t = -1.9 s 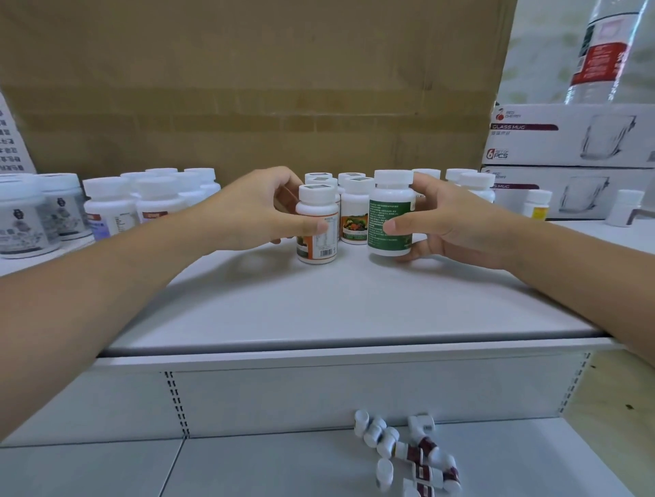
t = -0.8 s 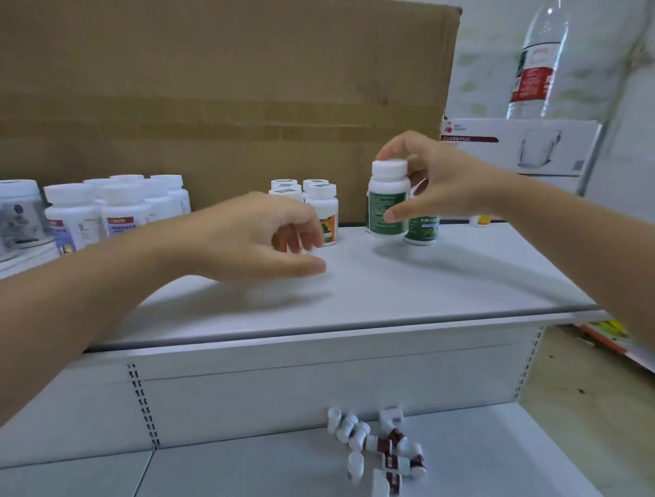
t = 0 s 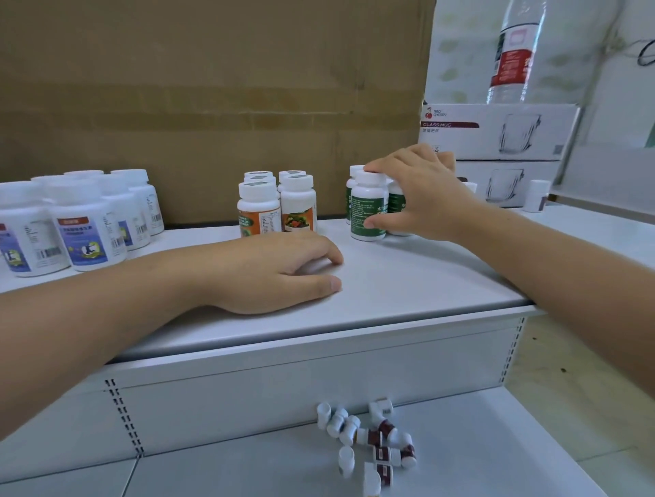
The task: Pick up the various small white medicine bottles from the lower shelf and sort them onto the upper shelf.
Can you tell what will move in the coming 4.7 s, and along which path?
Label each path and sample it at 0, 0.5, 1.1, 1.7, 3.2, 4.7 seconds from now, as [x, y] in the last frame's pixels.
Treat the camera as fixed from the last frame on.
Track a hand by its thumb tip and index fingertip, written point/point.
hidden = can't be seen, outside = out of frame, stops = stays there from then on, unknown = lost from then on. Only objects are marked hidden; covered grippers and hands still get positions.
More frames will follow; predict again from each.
small white bottle with yellow label: [323, 414] [323, 414] [323, 414] [323, 414] [332, 421] [489, 209]
small white bottle with yellow label: [349, 430] [349, 430] [349, 430] [349, 430] [387, 401] [502, 201]
left hand: [344, 278]/[350, 263] [342, 276]/[347, 263] [347, 326]/[332, 296] outside [332, 401]/[338, 404] [498, 212]/[478, 206]
right hand: [365, 218]/[368, 164] [364, 215]/[366, 161] [434, 302]/[411, 257] outside/[491, 452] [374, 404]/[377, 391] [494, 201]/[486, 184]

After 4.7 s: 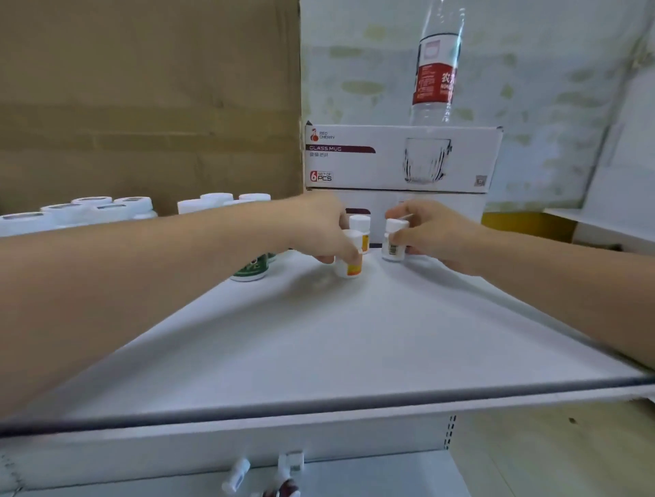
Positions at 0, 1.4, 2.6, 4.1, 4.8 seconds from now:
small white bottle with yellow label: [349, 254] [359, 241] [359, 233] stops
small white bottle with yellow label: [395, 240] [386, 236] [381, 230] stops
left hand: [364, 257]/[350, 247] [366, 257]/[360, 250] [345, 354]/[335, 334] outside outside
right hand: [387, 239]/[382, 218] [381, 248]/[392, 216] [453, 356]/[425, 318] outside outside

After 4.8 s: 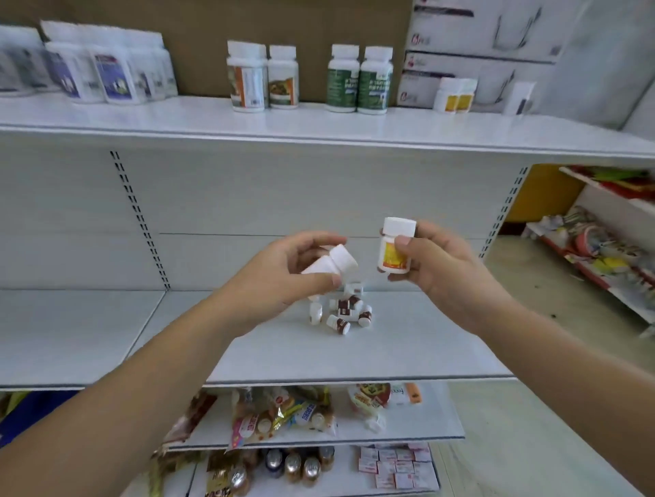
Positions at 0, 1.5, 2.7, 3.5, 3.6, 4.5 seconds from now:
small white bottle with yellow label: [330, 265] [455, 100] stops
small white bottle with yellow label: [396, 246] [476, 97] stops
small white bottle with yellow label: [315, 313] [315, 313] [315, 313] [315, 313] [315, 313] [318, 284]
small white bottle with maroon label: [338, 325] [338, 325] [338, 325] [338, 325] [338, 325] [357, 289]
left hand: [337, 285]/[345, 249] [461, 106]/[455, 86] [446, 128]/[421, 118] [306, 320]/[307, 300] [307, 320]/[307, 301] [322, 281]/[324, 274]
right hand: [394, 242]/[381, 233] [470, 97]/[476, 81] [533, 140]/[515, 122] [392, 328]/[382, 308] [377, 327]/[370, 311] [352, 291]/[351, 290]

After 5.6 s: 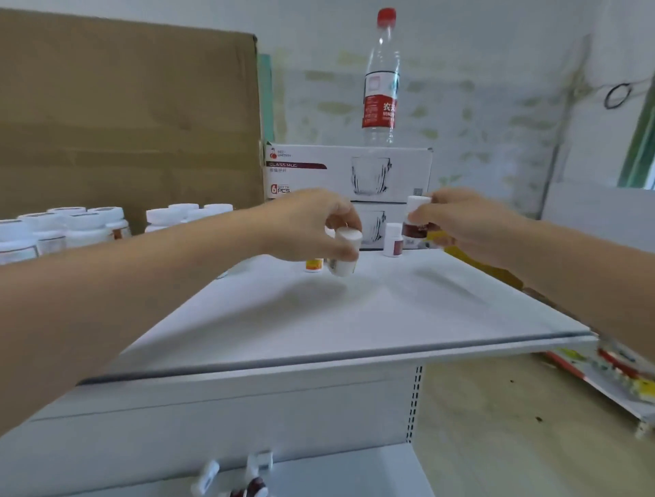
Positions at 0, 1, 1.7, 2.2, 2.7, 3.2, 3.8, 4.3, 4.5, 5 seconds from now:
small white bottle with maroon label: [416, 218] [413, 238] stops
small white bottle with yellow label: [205, 479] [205, 479] [205, 479] [205, 479] [205, 479] [201, 479] [195, 473] outside [55, 386] [340, 251]
small white bottle with maroon label: outside outside outside outside outside outside outside outside [229, 424] [436, 228]
left hand: [358, 250]/[362, 235] [337, 246]/[345, 228] [301, 255]/[303, 227] outside/[8, 479] outside outside/[187, 481] outside/[195, 455] outside outside/[25, 382] [360, 257]/[361, 229]
right hand: [408, 220]/[406, 215] [412, 246]/[408, 233] [445, 270]/[435, 252] outside/[440, 480] outside outside/[274, 496] outside outside [238, 388]/[183, 391] [428, 225]/[426, 223]

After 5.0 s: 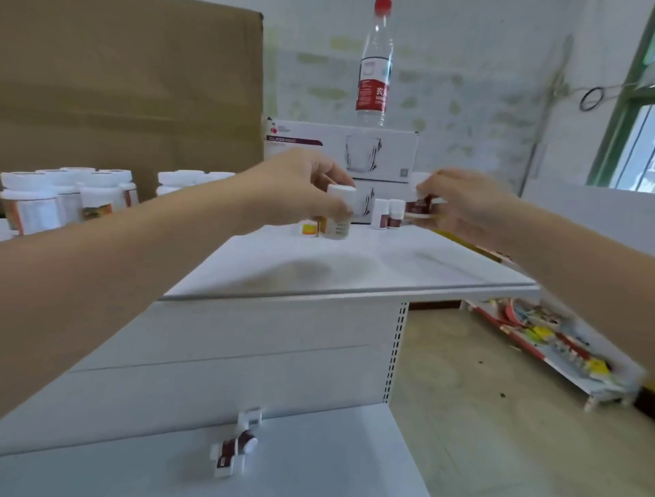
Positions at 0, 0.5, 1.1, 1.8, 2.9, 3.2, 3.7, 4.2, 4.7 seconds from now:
small white bottle with yellow label: [337, 212] [348, 229] [340, 228] [335, 225] stops
small white bottle with maroon label: [419, 197] [403, 217] stops
small white bottle with maroon label: [224, 450] [224, 450] [224, 450] [224, 450] [224, 450] [229, 446] [173, 410] [7, 356] [350, 212]
small white bottle with maroon label: [247, 441] [247, 441] [247, 441] [247, 441] [247, 441] [249, 437] [242, 406] [247, 330] [428, 180]
left hand: [355, 213]/[357, 191] [363, 231]/[366, 208] [352, 222]/[350, 210] [306, 223]/[312, 221] [180, 457]/[187, 446] [223, 451]/[219, 455] [171, 416]/[171, 403] outside/[18, 331] [369, 198]/[355, 189]
right hand: [412, 194]/[411, 191] [396, 225]/[407, 208] [397, 225]/[411, 210] [395, 256]/[387, 248] [272, 437]/[275, 428] [244, 436]/[254, 439] [238, 399]/[237, 404] [262, 307]/[231, 289] [419, 171]/[417, 180]

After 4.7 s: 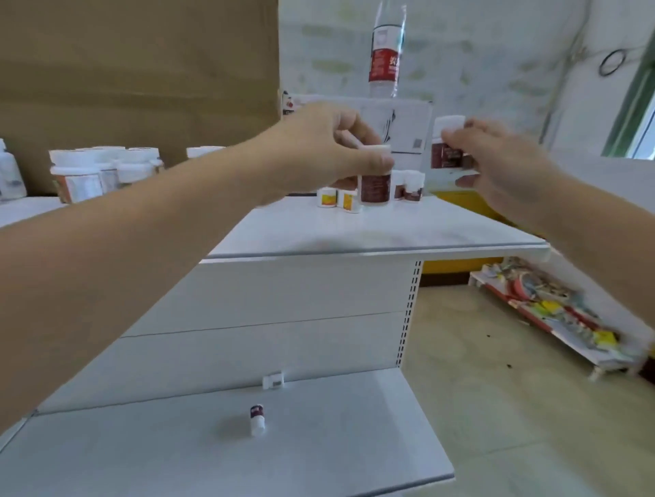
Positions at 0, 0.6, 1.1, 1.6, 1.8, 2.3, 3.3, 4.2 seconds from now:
small white bottle with maroon label: [376, 174] [400, 189] stops
small white bottle with maroon label: [447, 143] [429, 190] [425, 188] stops
small white bottle with maroon label: [258, 419] [258, 419] [258, 419] [258, 419] [258, 419] [258, 419] [237, 406] [271, 218]
small white bottle with yellow label: [273, 381] [273, 381] [273, 381] [273, 381] [273, 381] [273, 381] [267, 380] [440, 187]
left hand: [394, 160]/[379, 153] [400, 184]/[394, 182] [402, 179]/[395, 166] [361, 197]/[352, 198] [271, 234]/[268, 241] [102, 456]/[119, 428] [243, 396]/[243, 405] [279, 204]/[293, 191]
right hand: [438, 136]/[436, 144] [421, 201]/[425, 187] [420, 200]/[430, 185] [433, 214]/[426, 208] [402, 237]/[395, 235] [291, 461]/[297, 424] [267, 374]/[262, 381] [419, 169]/[405, 180]

